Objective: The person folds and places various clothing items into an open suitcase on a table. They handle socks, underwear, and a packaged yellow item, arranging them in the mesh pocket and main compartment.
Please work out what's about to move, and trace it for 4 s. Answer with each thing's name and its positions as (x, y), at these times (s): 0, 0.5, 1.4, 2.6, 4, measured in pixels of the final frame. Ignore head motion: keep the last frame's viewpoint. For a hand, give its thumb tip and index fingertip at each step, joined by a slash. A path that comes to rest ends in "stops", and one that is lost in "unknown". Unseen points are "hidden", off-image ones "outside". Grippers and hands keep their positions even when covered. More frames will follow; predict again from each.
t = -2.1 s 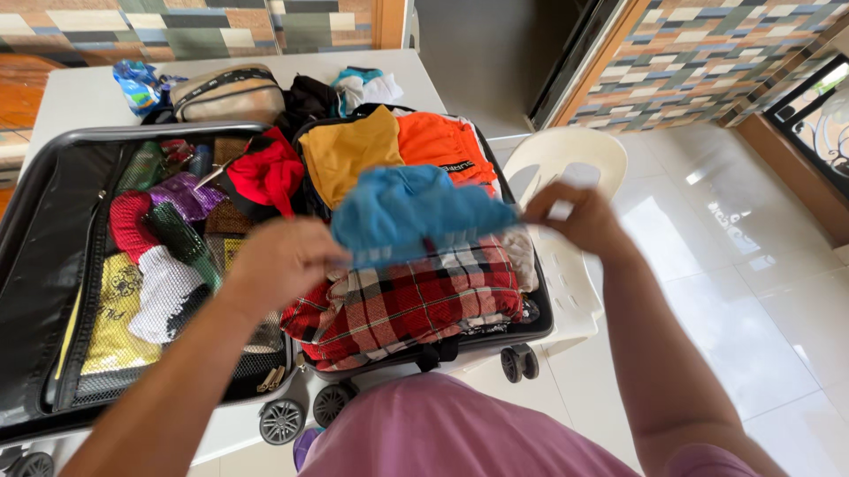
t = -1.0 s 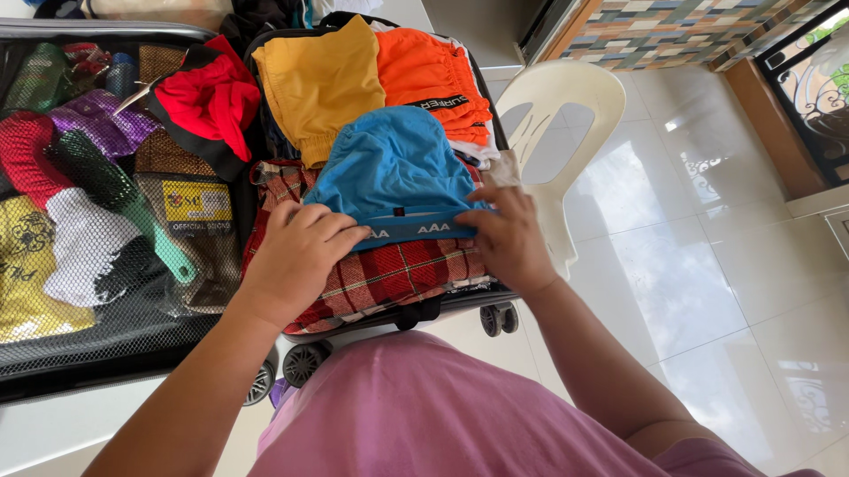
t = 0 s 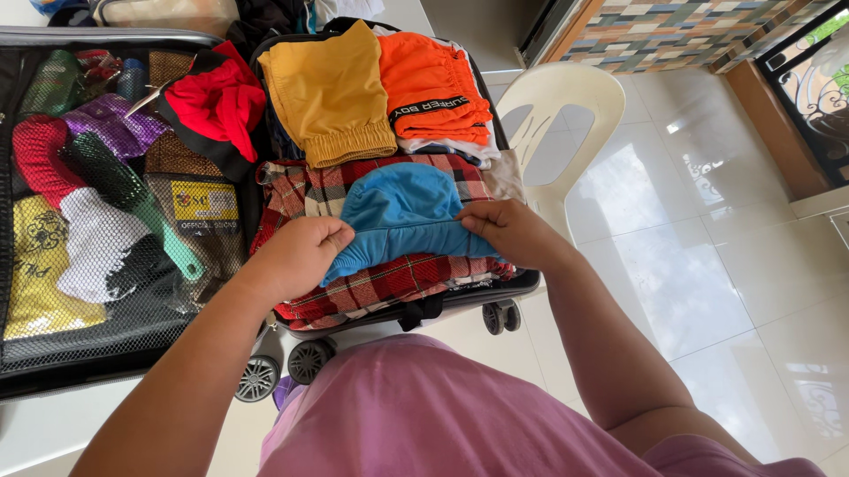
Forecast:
blue underwear: (403, 220) (406, 231) (410, 221) (429, 275) (403, 238)
left hand: (354, 234)/(353, 237) (358, 266)/(372, 258) (366, 230)/(351, 237) (388, 240)/(398, 244) (367, 208)/(340, 153)
right hand: (463, 222)/(456, 221) (462, 258)/(448, 248) (450, 218)/(454, 214) (531, 246)/(484, 251) (433, 235)/(428, 212)

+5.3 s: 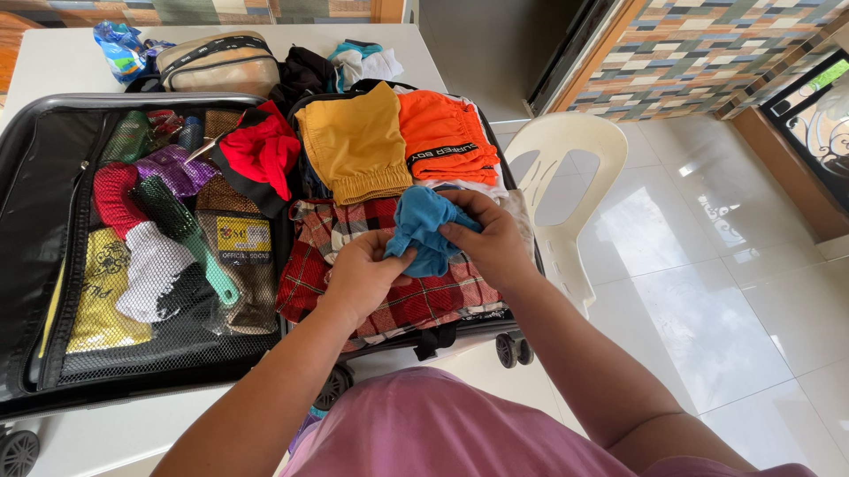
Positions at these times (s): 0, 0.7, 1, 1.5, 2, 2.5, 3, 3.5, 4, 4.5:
blue underwear: (427, 229) (399, 211) (427, 223) (409, 221) (413, 234) (422, 249) (404, 227) (394, 239) (402, 223) (420, 226)
left hand: (412, 252)/(407, 245) (401, 235)/(386, 205) (411, 264)/(416, 222) (403, 228)/(386, 191) (384, 217)/(406, 215) (375, 217)/(417, 221) (401, 222)/(398, 227) (314, 197)/(378, 185) (387, 225)/(388, 230) (357, 211)/(402, 182)
right hand: (441, 229)/(439, 198) (423, 264)/(425, 256) (452, 224)/(434, 217) (414, 235)/(423, 221) (428, 209)/(445, 215) (461, 183)/(422, 213) (428, 212)/(402, 207) (472, 183)/(455, 209) (423, 228)/(409, 199) (454, 208)/(425, 190)

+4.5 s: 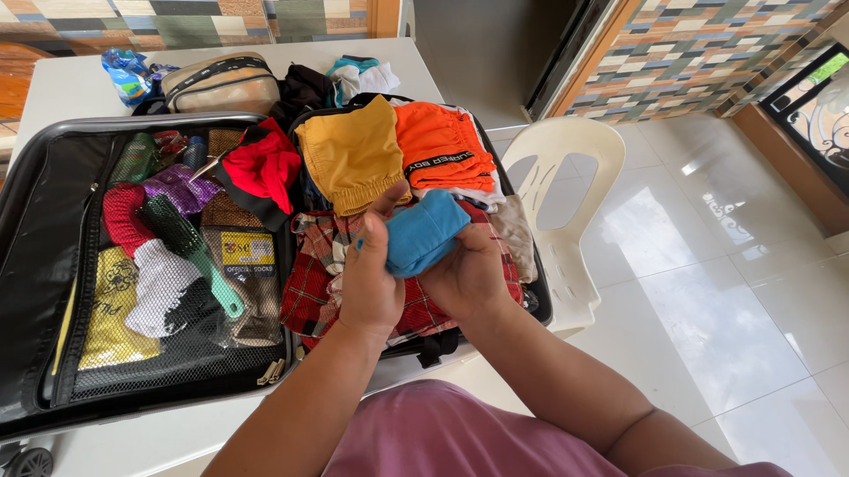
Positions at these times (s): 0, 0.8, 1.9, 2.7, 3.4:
blue underwear: (422, 233) (414, 250) (393, 247) (426, 231) (396, 246)
left hand: (359, 220)/(403, 190) (395, 227)/(404, 219) (338, 223)/(377, 217) (400, 238)/(379, 217) (361, 232)/(379, 220)
right hand: (454, 215)/(426, 198) (413, 271)/(439, 260) (424, 247)/(424, 218) (480, 222)/(465, 215) (426, 229)/(427, 212)

